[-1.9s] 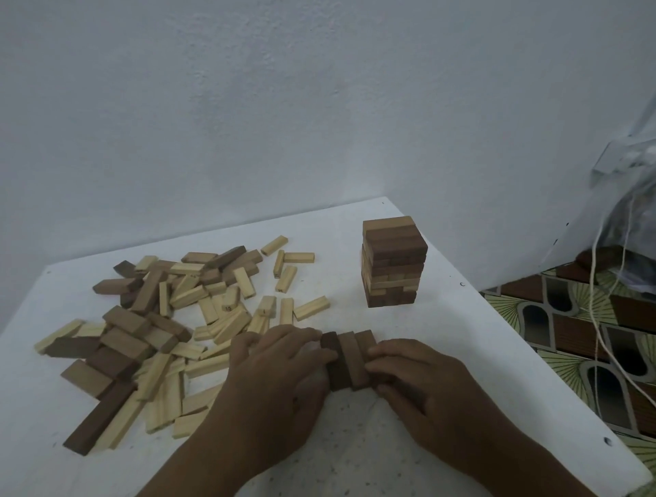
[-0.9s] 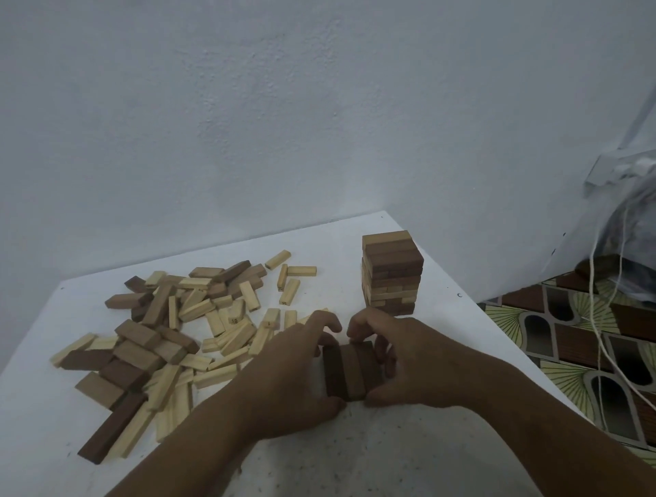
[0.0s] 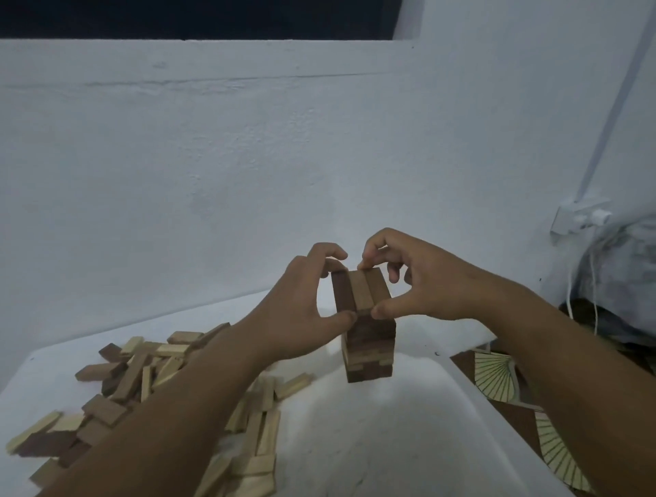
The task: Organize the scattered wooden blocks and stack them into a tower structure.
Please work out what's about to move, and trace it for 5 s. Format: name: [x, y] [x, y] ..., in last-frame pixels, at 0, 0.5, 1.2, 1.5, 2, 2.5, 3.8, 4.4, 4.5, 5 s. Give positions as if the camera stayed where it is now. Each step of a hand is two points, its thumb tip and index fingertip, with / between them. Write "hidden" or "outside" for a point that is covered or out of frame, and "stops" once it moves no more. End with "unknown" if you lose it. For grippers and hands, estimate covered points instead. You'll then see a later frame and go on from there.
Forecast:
set of three wooden blocks: [360, 291] [365, 307] stops
set of three brown wooden blocks: hidden hidden hidden hidden hidden [214, 339] [337, 440] [328, 453] stops
left hand: [353, 316]/[347, 260] [360, 325]/[353, 271] [341, 324]/[323, 255] [231, 338]/[235, 315] [204, 344]/[199, 351] [201, 344]/[215, 325] [325, 440]/[317, 391] [329, 480]/[327, 428] [329, 480]/[326, 430] [334, 476]/[328, 419]
right hand: [371, 313]/[366, 258] [375, 325]/[369, 277] [358, 310]/[353, 260] [267, 331]/[259, 312] [246, 346]/[229, 335] [231, 350]/[217, 315] [335, 469]/[351, 430] [338, 494]/[346, 446] [336, 491]/[346, 445] [338, 469]/[348, 438]

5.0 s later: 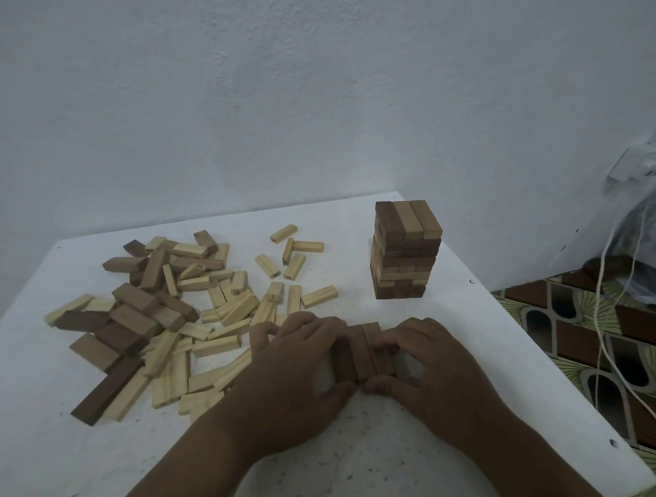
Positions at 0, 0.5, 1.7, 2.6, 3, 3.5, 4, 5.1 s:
set of three brown wooden blocks: [361, 353] [361, 354] [365, 333] [408, 205] [406, 211] [412, 208] stops
left hand: [363, 375]/[359, 325] [323, 356]/[358, 341] [346, 370]/[329, 305] [389, 221]/[377, 175] [390, 227]/[376, 175] [277, 243]/[287, 201] [89, 354]/[122, 329] [107, 325]/[132, 325]
right hand: [369, 369]/[374, 346] [360, 388]/[370, 347] [382, 373]/[397, 313] [435, 223]/[456, 177] [427, 229]/[447, 181] [351, 227]/[356, 176] [198, 337]/[181, 310] [207, 309]/[205, 295]

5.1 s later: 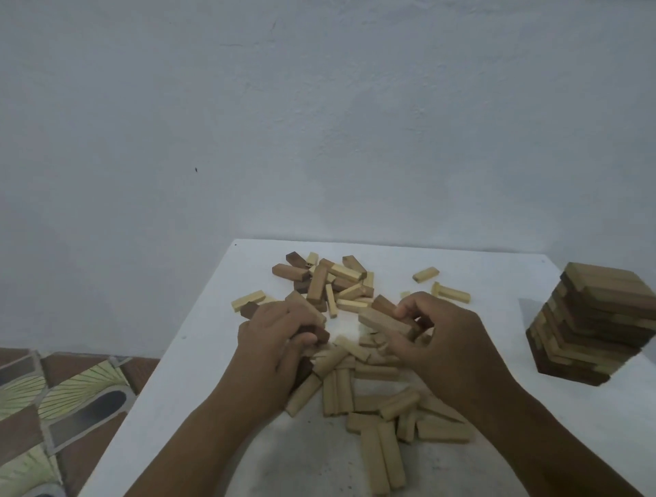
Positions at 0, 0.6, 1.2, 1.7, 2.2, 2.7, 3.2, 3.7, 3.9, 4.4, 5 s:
set of three dark and light wooden blocks: [387, 321] [552, 420] [537, 422] [533, 435] [532, 431] [632, 316] [636, 270] [616, 282] [613, 282] [619, 279] [619, 279]
left hand: [306, 328]/[323, 333] [555, 427]/[554, 413] [554, 456]/[541, 425] [556, 470]/[542, 438] [566, 477]/[543, 415] outside outside/[653, 230] [638, 303]/[630, 239] [639, 302]/[633, 238] [613, 298]/[599, 209] [284, 345]/[327, 339]
right hand: [392, 338]/[395, 324] [558, 456]/[573, 457] [580, 447]/[559, 415] [568, 483]/[557, 445] [554, 471]/[554, 411] outside outside outside/[653, 243] outside/[649, 245] [646, 292]/[640, 217] [391, 341]/[375, 327]

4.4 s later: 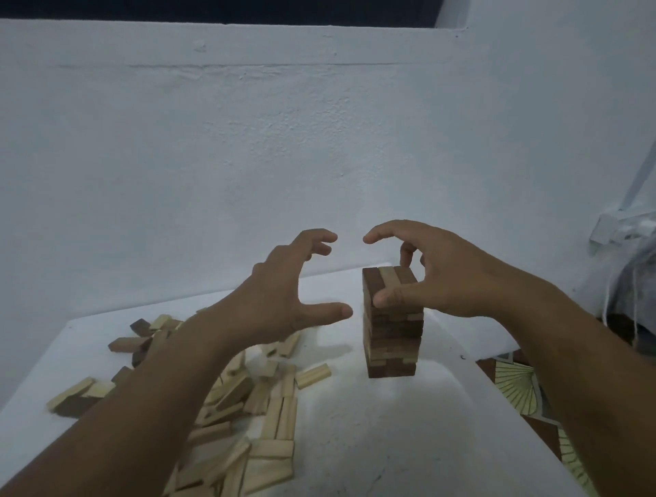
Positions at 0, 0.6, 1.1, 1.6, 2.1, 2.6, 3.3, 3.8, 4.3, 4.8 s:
set of three reddish-brown wooden blocks: hidden hidden [82, 495] [72, 418] [106, 409] [270, 398] [362, 432] [364, 436] [354, 444] [353, 443]
left hand: [354, 311]/[338, 237] [63, 452]/[102, 431] [50, 489]/[75, 461] [12, 473]/[3, 474] [18, 479]/[9, 473] [210, 404]/[209, 384] [327, 414]/[332, 384] [318, 433]/[330, 423] [319, 440]/[335, 414] [322, 440]/[338, 414]
right hand: [371, 301]/[363, 238] [205, 400]/[188, 391] outside/[65, 480] [83, 422]/[68, 420] [111, 416]/[121, 416] [270, 408]/[287, 404] [376, 424]/[376, 405] [385, 419]/[389, 401] [350, 488]/[355, 434] [357, 475]/[356, 453]

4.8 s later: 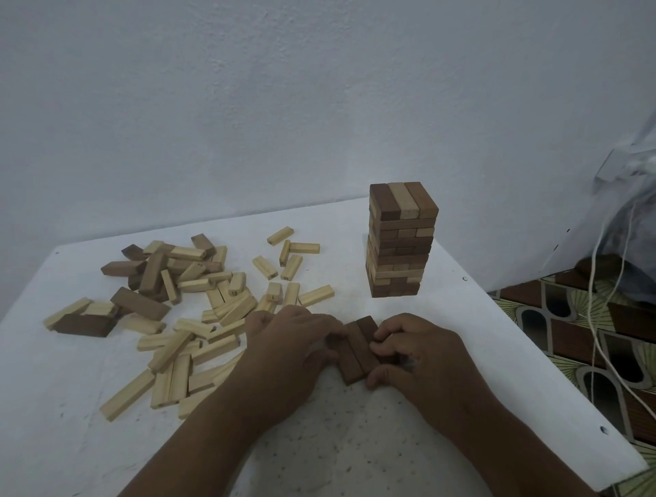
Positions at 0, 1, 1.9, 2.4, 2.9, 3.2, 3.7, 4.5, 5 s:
set of three reddish-brown wooden blocks: [361, 349] [356, 351] [360, 330] [397, 200] [398, 191] [397, 197] [400, 191] stops
left hand: [331, 347]/[345, 326] [336, 364]/[338, 346] [339, 364]/[317, 306] [375, 211]/[341, 166] [383, 197]/[364, 167] [385, 202]/[366, 170] [362, 209]/[344, 144] [82, 324]/[108, 299] [97, 328]/[101, 307]
right hand: [365, 376]/[363, 360] [356, 389]/[375, 348] [376, 365]/[397, 310] [433, 223]/[466, 177] [431, 196]/[454, 157] [430, 203]/[452, 164] [434, 170]/[460, 122] [191, 274]/[167, 261] [174, 281]/[170, 270]

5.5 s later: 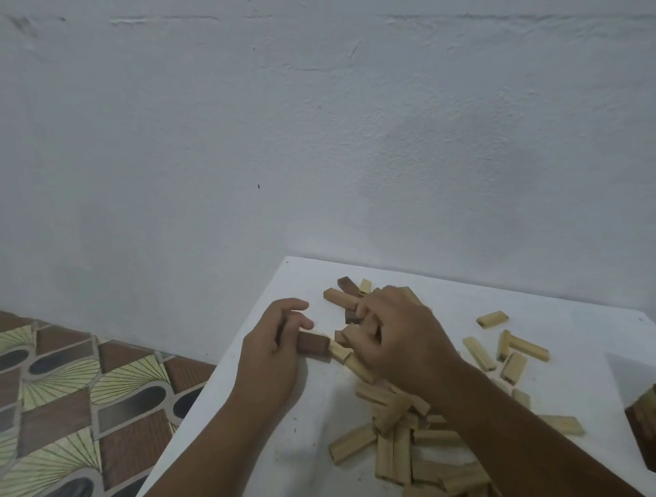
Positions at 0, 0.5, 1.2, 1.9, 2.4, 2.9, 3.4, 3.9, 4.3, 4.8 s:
set of three dark brown wooden blocks: [313, 343] [303, 342] [369, 310] [610, 491] outside outside outside outside outside outside
left hand: [291, 320]/[308, 313] [336, 340]/[319, 325] [336, 347]/[331, 345] [563, 492]/[585, 473] outside outside outside outside outside outside
right hand: [358, 324]/[354, 317] [362, 317]/[365, 317] [376, 320]/[388, 316] outside/[628, 493] outside outside outside outside outside outside

